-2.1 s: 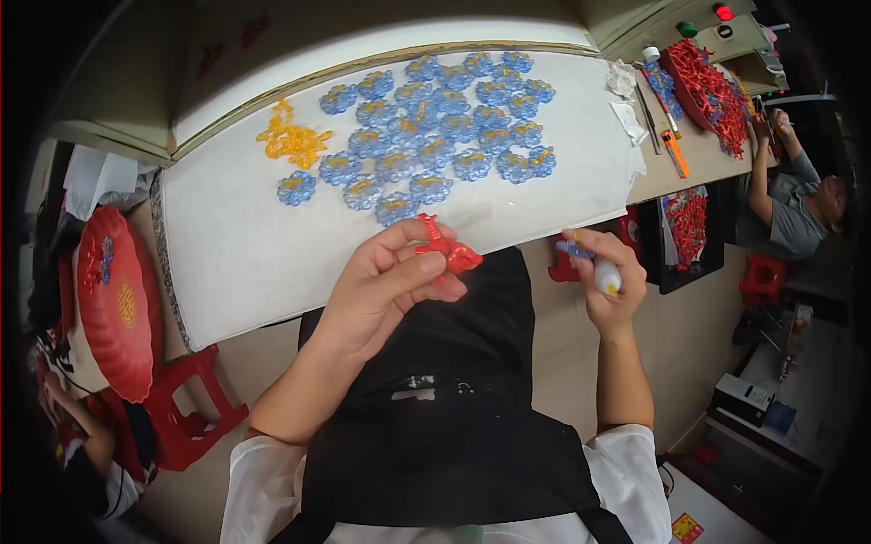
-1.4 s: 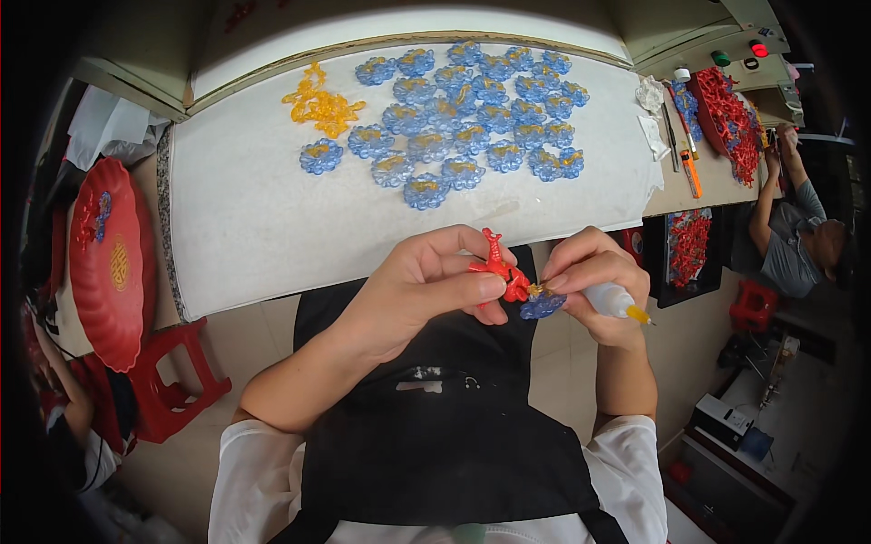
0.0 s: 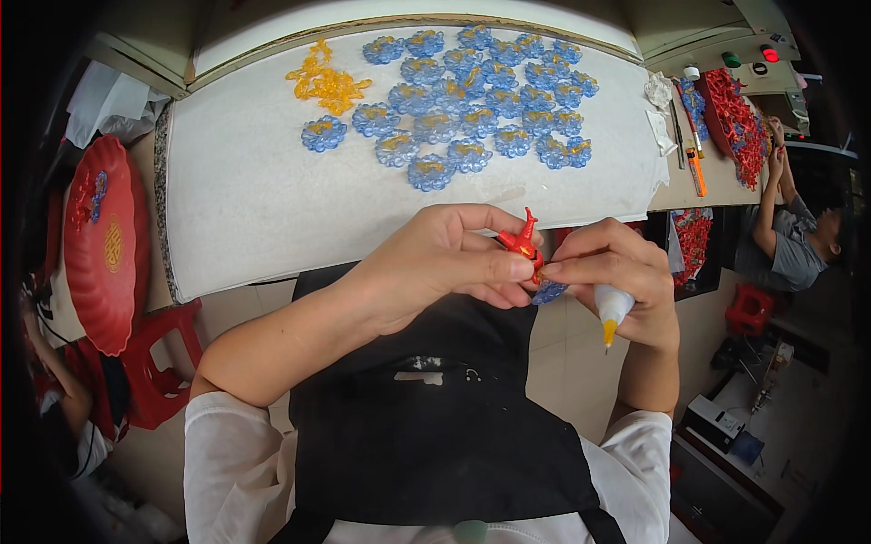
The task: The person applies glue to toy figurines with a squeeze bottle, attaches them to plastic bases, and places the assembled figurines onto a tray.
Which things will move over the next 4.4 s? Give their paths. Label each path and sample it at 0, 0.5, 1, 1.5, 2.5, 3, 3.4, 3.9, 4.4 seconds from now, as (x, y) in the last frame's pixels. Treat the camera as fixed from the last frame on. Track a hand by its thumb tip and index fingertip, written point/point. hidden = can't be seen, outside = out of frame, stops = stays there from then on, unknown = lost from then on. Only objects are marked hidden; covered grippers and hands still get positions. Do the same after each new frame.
glue squeeze bottle with yellow nozzle: (612, 305) (605, 317) (604, 314) (617, 267) (601, 286) (664, 294) (643, 360) (629, 356) (615, 352)
red toy figurine: (524, 246) (525, 252) (523, 244) (70, 235) stops
blue plastic base: (548, 291) (547, 295) (551, 285) (91, 226) (91, 234) stops
red toy figurine: outside outside outside outside (401, 91) (471, 200) (502, 256) (506, 260) (508, 260)
left hand: (531, 258)/(534, 246) (530, 289)/(535, 253) (521, 284)/(536, 243) (81, 243)/(69, 226) outside (470, 197)/(478, 186) (510, 278)/(522, 241) (511, 283)/(527, 244) unknown
right hand: (559, 289)/(551, 269) (554, 292)/(551, 275) (556, 286)/(548, 269) (578, 235)/(584, 216) (578, 296)/(607, 258) (647, 324)/(676, 281) (588, 401)/(669, 350) unknown

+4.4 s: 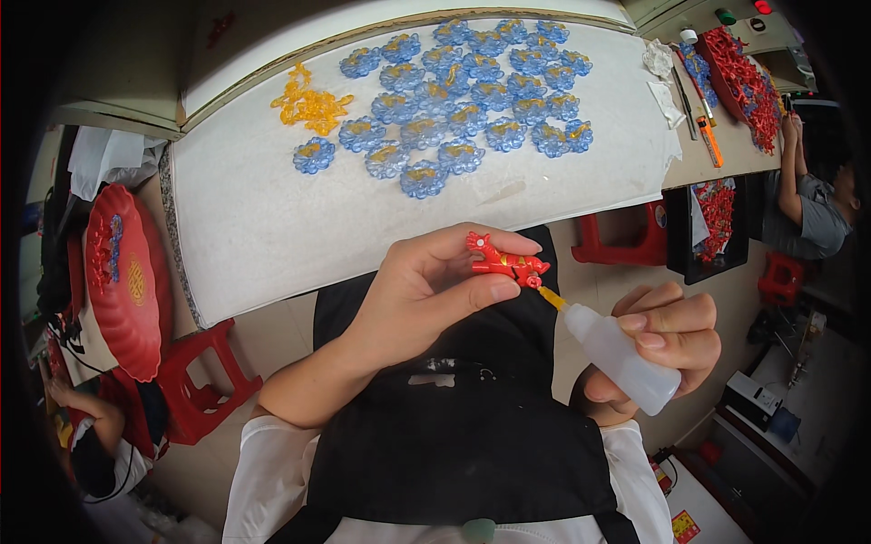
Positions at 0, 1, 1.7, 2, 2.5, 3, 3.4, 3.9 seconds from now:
glue squeeze bottle with yellow nozzle: (619, 356) (625, 349) (627, 339) (697, 201) (606, 86) (623, 225) (607, 242) (647, 273)
red toy figurine: (507, 262) (511, 261) (514, 254) (462, 216) (452, 225) (477, 210) (472, 228) (531, 254)
blue plastic base: (577, 63) (577, 63) (577, 63) (577, 63) (577, 66) (607, 185) (599, 207) (603, 266)
right hand: (557, 395)/(642, 346) (559, 389)/(650, 343) (570, 379)/(648, 323) (669, 199)/(700, 179) (590, 93)/(587, 70) (610, 212)/(611, 186) (609, 228)/(608, 208) (597, 271)/(616, 245)

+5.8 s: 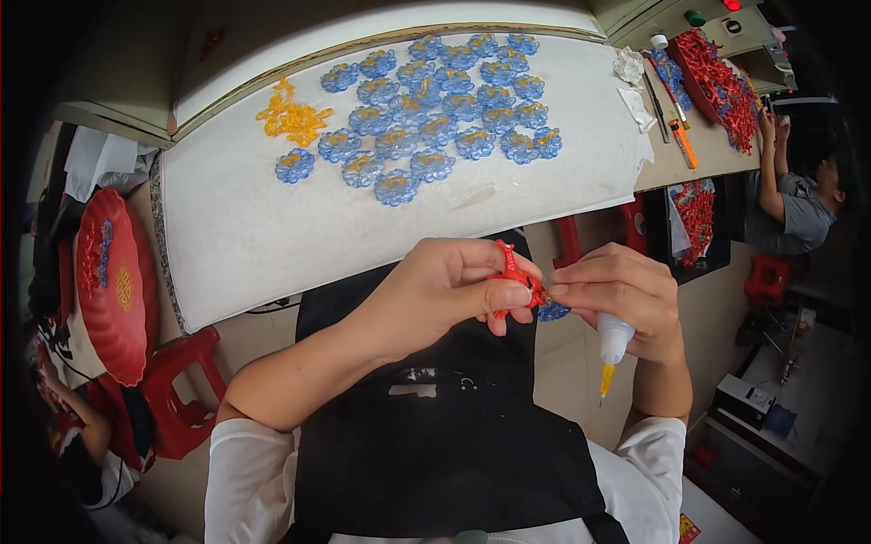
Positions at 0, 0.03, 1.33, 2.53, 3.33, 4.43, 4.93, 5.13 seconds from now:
glue squeeze bottle with yellow nozzle: (614, 336) (613, 336) (600, 319) (583, 337) (583, 336) (566, 319) (553, 315) (563, 316)
red toy figurine: (517, 279) (518, 279) (515, 270) (516, 263) (514, 261) (493, 246) (482, 242) (499, 242)
blue plastic base: (551, 310) (552, 310) (547, 301) (530, 304) (531, 302) (507, 287) (495, 283) (509, 282)
left hand: (528, 288)/(539, 278) (528, 288)/(538, 279) (526, 297)/(536, 276) (518, 291)/(529, 263) (520, 288)/(531, 261) (492, 279)/(497, 216) (482, 273)/(491, 221) (489, 274)/(503, 230)
right hand: (566, 312)/(561, 286) (566, 313)/(561, 287) (559, 304)/(554, 281) (549, 304)/(547, 284) (547, 302)/(547, 284) (517, 288)/(518, 273) (511, 284)/(506, 269) (517, 279)/(515, 267)

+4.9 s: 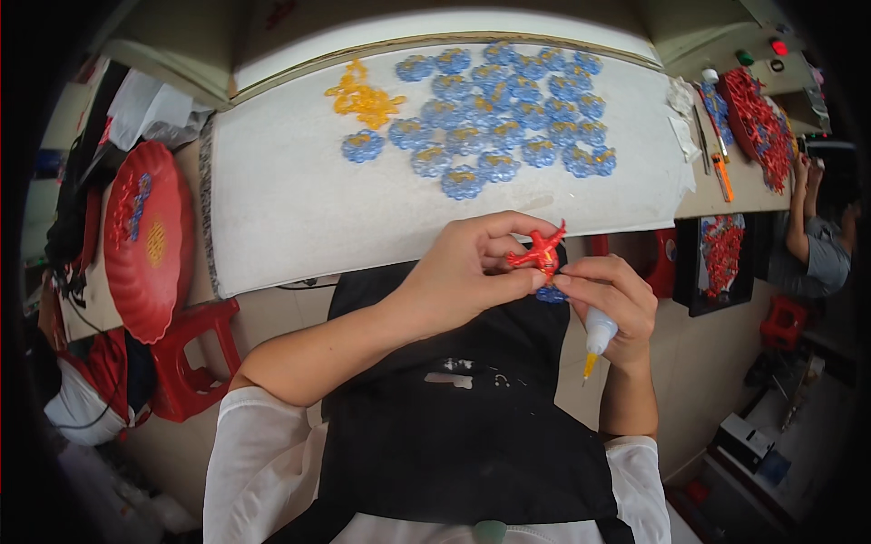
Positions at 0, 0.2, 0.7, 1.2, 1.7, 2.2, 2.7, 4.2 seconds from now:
glue squeeze bottle with yellow nozzle: (599, 329) (607, 331) (601, 291) (590, 297) (612, 286) (685, 318) (642, 365) (638, 364)
red toy figurine: (542, 252) (552, 258) (112, 260) (117, 254) (122, 247) stops
blue plastic base: (550, 292) (563, 292) (129, 251) (133, 252) stops
red toy figurine: (280, 12) (280, 12) (280, 12) (280, 12) (363, 73) (497, 205) (537, 255) (542, 258)
left hand: (543, 281)/(554, 234) (549, 282)/(566, 244) (130, 249)/(119, 240) (143, 181)/(121, 162) (301, 12)/(299, 6) (487, 209)/(502, 187) (528, 271)/(539, 238) (534, 265)/(546, 239)
right hand: (563, 295)/(564, 280) (569, 292)/(572, 280) (562, 258)/(571, 243) (550, 267)/(558, 249) (592, 297)/(612, 260) (670, 344)/(694, 295) (585, 397)/(661, 364) (580, 394)/(659, 361)

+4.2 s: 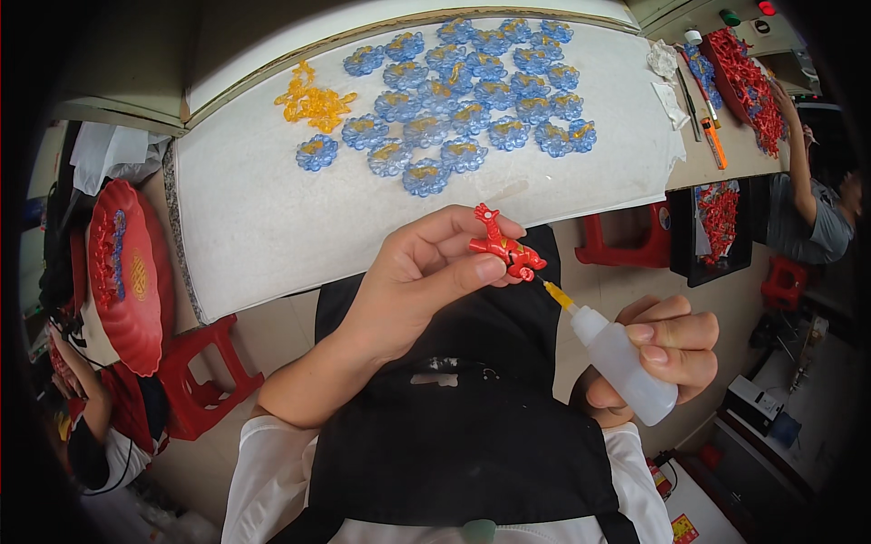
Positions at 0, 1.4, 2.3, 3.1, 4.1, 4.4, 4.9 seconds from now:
glue squeeze bottle with yellow nozzle: (622, 363) (608, 361) (612, 356) (612, 349) (623, 113) (636, 194) (644, 218)
red toy figurine: (508, 249) (509, 251) (512, 257) hidden (383, 205) (412, 193) (404, 173)
blue plastic base: (563, 76) (563, 76) (563, 76) (563, 76) (589, 91) (612, 167) (620, 196)
right hand: (559, 398)/(647, 360) (542, 390)/(623, 359) (546, 398)/(626, 350) (547, 389)/(627, 342) (616, 119)/(602, 91) (630, 194)/(623, 163) (618, 201)/(621, 186)

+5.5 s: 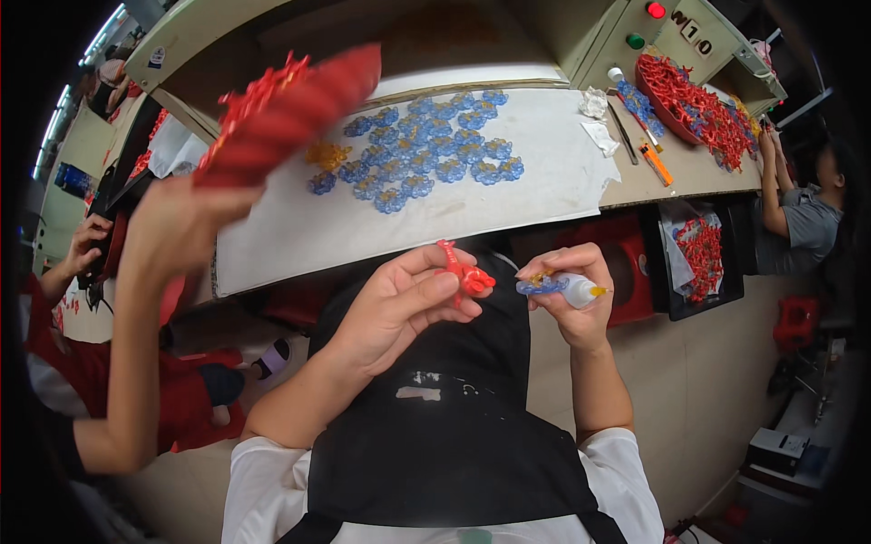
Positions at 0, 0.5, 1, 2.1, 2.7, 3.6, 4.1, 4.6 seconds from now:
glue squeeze bottle with yellow nozzle: (580, 290) (584, 323) (575, 331) (574, 363) (572, 352) (555, 344) (543, 335) (528, 322)
red toy figurine: (468, 276) (489, 301) (492, 302) (505, 314) (501, 301) (488, 289) (474, 280) (461, 272)
blue plastic base: (540, 286) (526, 322) (520, 319) (519, 345) (506, 336) (461, 315) (429, 301) (409, 288)
left hand: (448, 270)/(467, 257) (480, 302)/(494, 288) (484, 308)/(490, 294) (505, 311)/(509, 309) (506, 317)/(513, 301) (493, 311)/(503, 289) (479, 300)/(489, 282) (464, 294)/(477, 276)
right hand: (542, 291)/(547, 264) (525, 320)/(536, 303) (526, 320)/(533, 304) (547, 346)/(534, 324) (540, 335)/(533, 316) (526, 328)/(514, 305) (514, 318)/(499, 296) (500, 311)/(483, 285)

